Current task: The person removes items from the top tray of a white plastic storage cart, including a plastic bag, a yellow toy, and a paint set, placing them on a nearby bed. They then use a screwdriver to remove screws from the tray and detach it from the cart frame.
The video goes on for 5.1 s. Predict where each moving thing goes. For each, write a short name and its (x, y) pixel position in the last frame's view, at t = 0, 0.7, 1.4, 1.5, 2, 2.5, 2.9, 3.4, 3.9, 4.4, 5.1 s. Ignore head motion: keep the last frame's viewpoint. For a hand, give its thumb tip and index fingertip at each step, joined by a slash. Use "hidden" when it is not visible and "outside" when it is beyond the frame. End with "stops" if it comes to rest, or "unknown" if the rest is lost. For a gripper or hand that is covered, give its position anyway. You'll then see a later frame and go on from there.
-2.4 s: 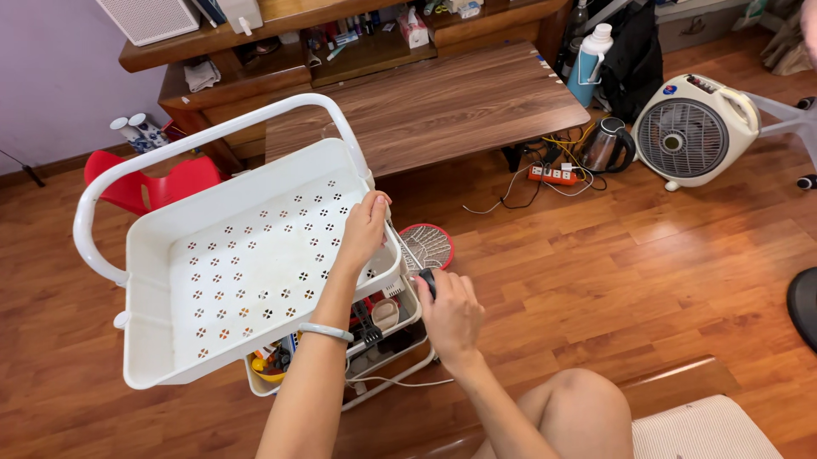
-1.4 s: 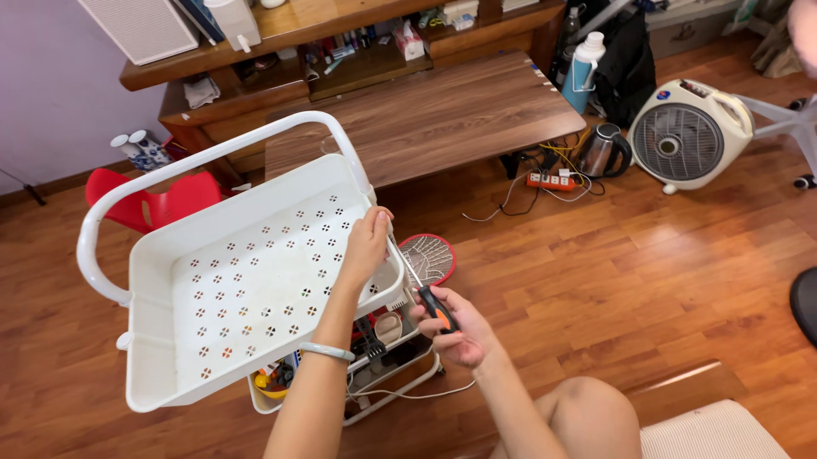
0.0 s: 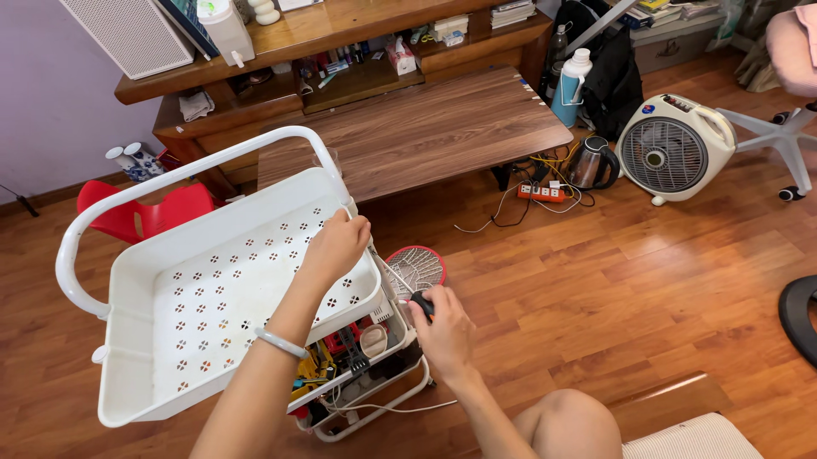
white plastic storage cart: (243, 300) (240, 299) (239, 298) (239, 298) (239, 298) (239, 298) (239, 298) (267, 278) (264, 256) stops
black and orange screwdriver: (416, 297) (411, 311) (420, 306) (436, 292) (446, 313) (438, 307) (423, 297) (401, 255) (380, 264) (288, 357) (287, 350)
left hand: (367, 225)/(361, 231) (378, 239)/(380, 233) (388, 234)/(385, 238) (391, 237)/(390, 239) (340, 268)/(352, 252) (338, 281)/(329, 271) (161, 290)/(160, 280) (149, 328)/(172, 315) (198, 306)/(212, 308) (213, 302)/(224, 307) (212, 307)/(225, 311)
right hand: (412, 302)/(420, 303) (410, 300)/(405, 312) (423, 306)/(423, 305) (434, 300)/(444, 294) (451, 322)/(453, 324) (445, 319)/(440, 318) (429, 298)/(415, 309) (406, 253)/(398, 267) (375, 268)/(378, 274) (290, 366)/(290, 366) (291, 356)/(294, 362)

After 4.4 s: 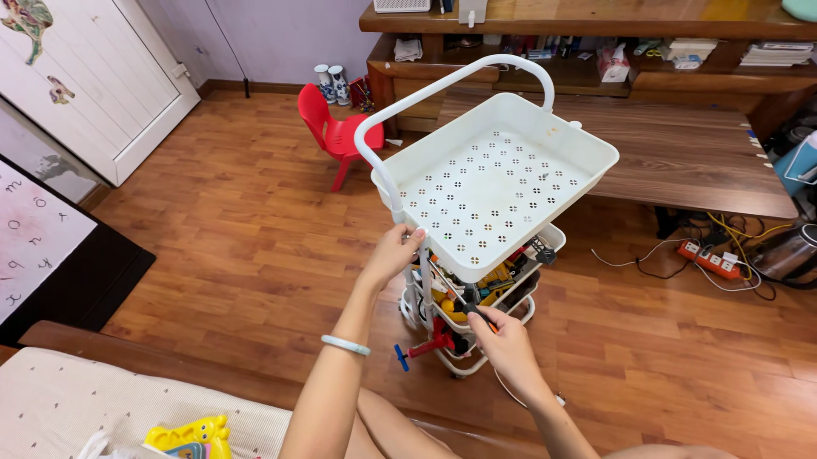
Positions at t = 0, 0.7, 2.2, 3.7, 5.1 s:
left hand: (422, 230)/(420, 238) (422, 234)/(422, 242) (441, 265)/(446, 271) (431, 261)/(434, 264) (421, 259)/(422, 259)
right hand: (471, 316)/(463, 315) (470, 308)/(465, 314) (492, 309)/(472, 323) (472, 323)/(475, 305) (473, 321)/(478, 311)

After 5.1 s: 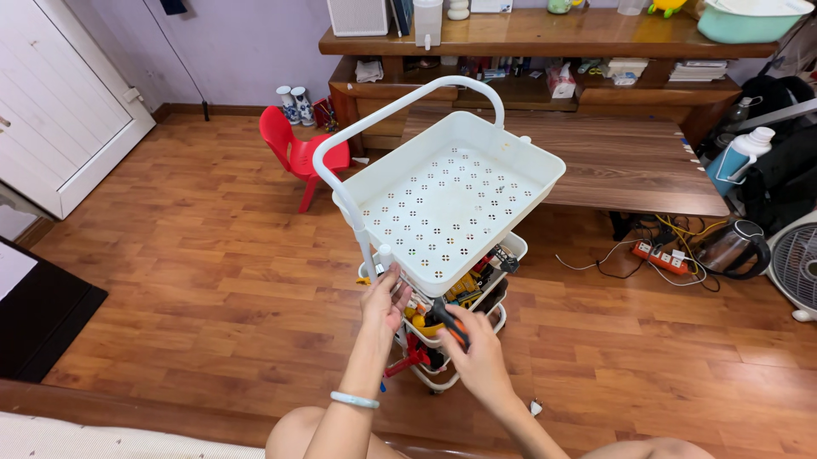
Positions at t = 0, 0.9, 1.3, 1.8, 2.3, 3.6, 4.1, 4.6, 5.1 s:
black and orange screwdriver: (439, 309) (436, 307) (442, 307) (433, 317) (436, 304) (445, 339) (491, 277) (480, 238) (478, 236)
left hand: (395, 268)/(396, 268) (389, 267)/(394, 268) (390, 270)/(396, 269) (394, 267)/(397, 266) (388, 269)/(394, 268) (395, 277)/(402, 277) (439, 245)/(433, 246) (382, 223)/(354, 204) (378, 189)/(362, 206)
right hand: (448, 323)/(452, 313) (446, 322)/(448, 316) (449, 322)/(454, 309) (451, 320)/(444, 320) (451, 329)/(445, 304) (456, 352)/(460, 338) (509, 289)/(494, 298) (483, 247)/(491, 235) (476, 246)/(500, 227)

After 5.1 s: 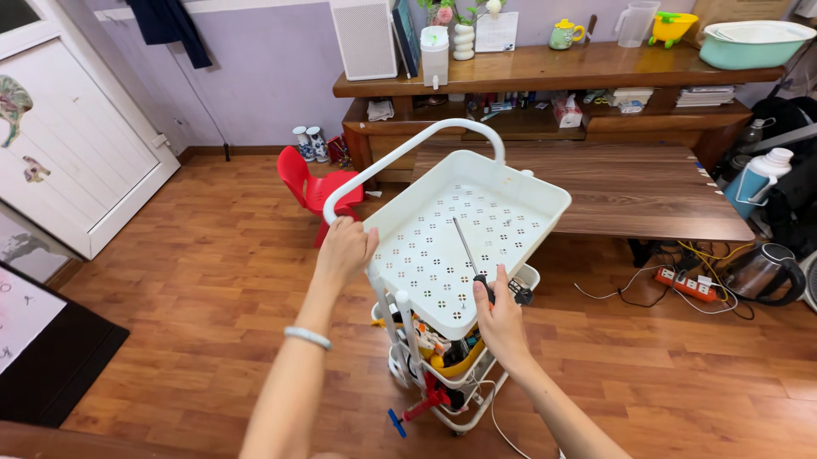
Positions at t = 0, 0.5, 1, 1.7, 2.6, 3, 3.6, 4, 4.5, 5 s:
white plastic storage cart: (453, 258) (427, 262) (419, 272) (424, 272) (441, 292) (447, 284) (473, 255) stops
black and orange screwdriver: (479, 275) (533, 250) (511, 289) (486, 329) (593, 294) (619, 247) (606, 306) (476, 378) (448, 347) (449, 343)
left hand: (378, 231)/(362, 248) (396, 270)/(384, 289) (527, 292)/(497, 290) (385, 284)/(372, 282) (449, 324)/(414, 320) (532, 335)/(478, 331) (610, 242)/(585, 235) (423, 253)/(425, 244) (421, 274)/(422, 257) (404, 308)/(397, 276)
right hand: (477, 286)/(501, 265) (533, 260)/(524, 274) (496, 324)/(497, 308) (497, 340)/(477, 336) (592, 304)/(563, 310) (624, 251)/(592, 258) (610, 305)/(591, 314) (482, 386)/(479, 384) (446, 354)/(449, 352) (451, 351)/(454, 350)

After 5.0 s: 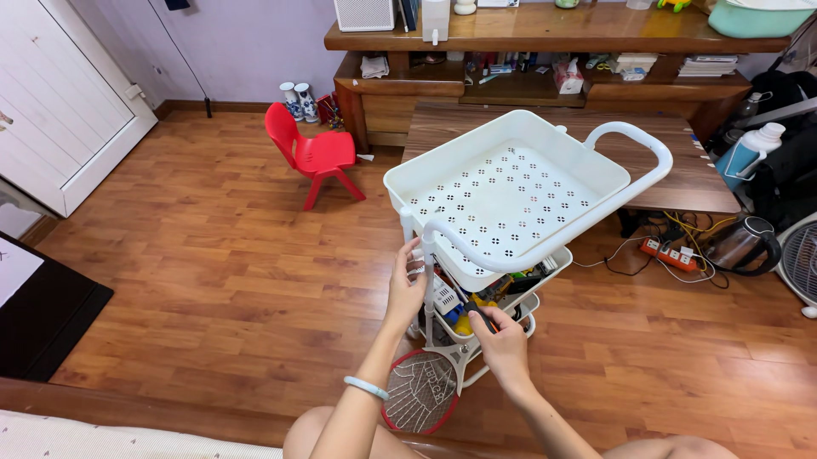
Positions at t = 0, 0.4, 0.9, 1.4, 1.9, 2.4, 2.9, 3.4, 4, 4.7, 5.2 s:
black and orange screwdriver: (470, 306) (470, 307) (469, 306) (469, 313) (471, 299) (466, 296) (464, 302) (455, 302) (451, 300) (447, 302) (474, 305)
left hand: (425, 272)/(418, 240) (432, 270)/(420, 236) (442, 268)/(426, 239) (448, 266)/(426, 242) (438, 259)/(421, 265) (441, 260)/(441, 266) (431, 261)/(436, 261) (431, 262)/(433, 261) (427, 259)/(428, 258) (421, 252)/(403, 244) (442, 262)/(430, 250)
right hand: (473, 313)/(473, 313) (473, 313)/(471, 314) (472, 313)/(471, 315) (474, 309)/(466, 318) (473, 305)/(476, 302) (470, 304)/(466, 301) (476, 309)/(460, 317) (467, 310)/(454, 312) (471, 304)/(452, 312) (455, 311)/(446, 308) (481, 319)/(488, 303)

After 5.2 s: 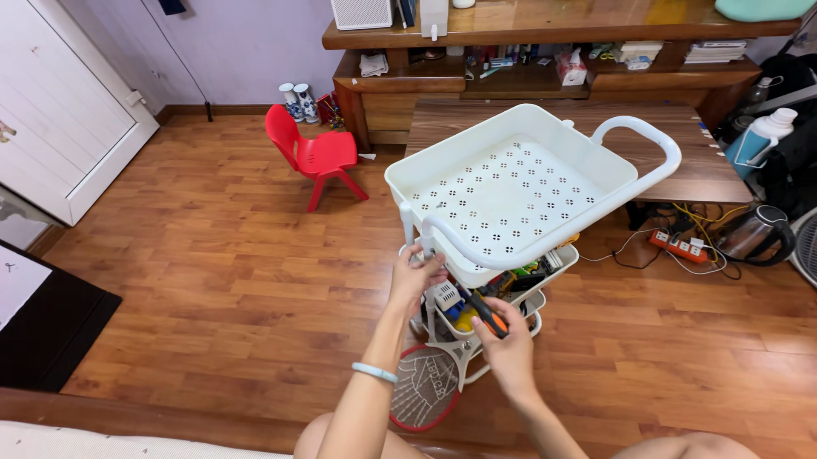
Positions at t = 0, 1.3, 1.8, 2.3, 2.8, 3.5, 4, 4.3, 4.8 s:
white plastic storage cart: (503, 214) (505, 218) (505, 218) (505, 218) (505, 218) (505, 218) (498, 220) (491, 225) (459, 228)
black and orange screwdriver: (474, 300) (486, 310) (490, 302) (493, 305) (493, 306) (516, 325) (534, 352) (539, 354) (578, 337)
left hand: (440, 257)/(428, 246) (450, 260)/(435, 251) (442, 259)/(434, 255) (439, 258)/(441, 260) (439, 259)/(439, 263) (466, 225)/(457, 226) (614, 255)/(584, 233) (543, 248)/(545, 243) (422, 255)/(405, 249)
right hand: (481, 314)/(488, 298) (506, 309)/(491, 320) (500, 322)/(504, 307) (504, 322)/(505, 305) (504, 326)/(508, 309) (520, 338)/(530, 325) (525, 353)/(537, 342) (540, 364)/(550, 355) (579, 348)/(584, 343)

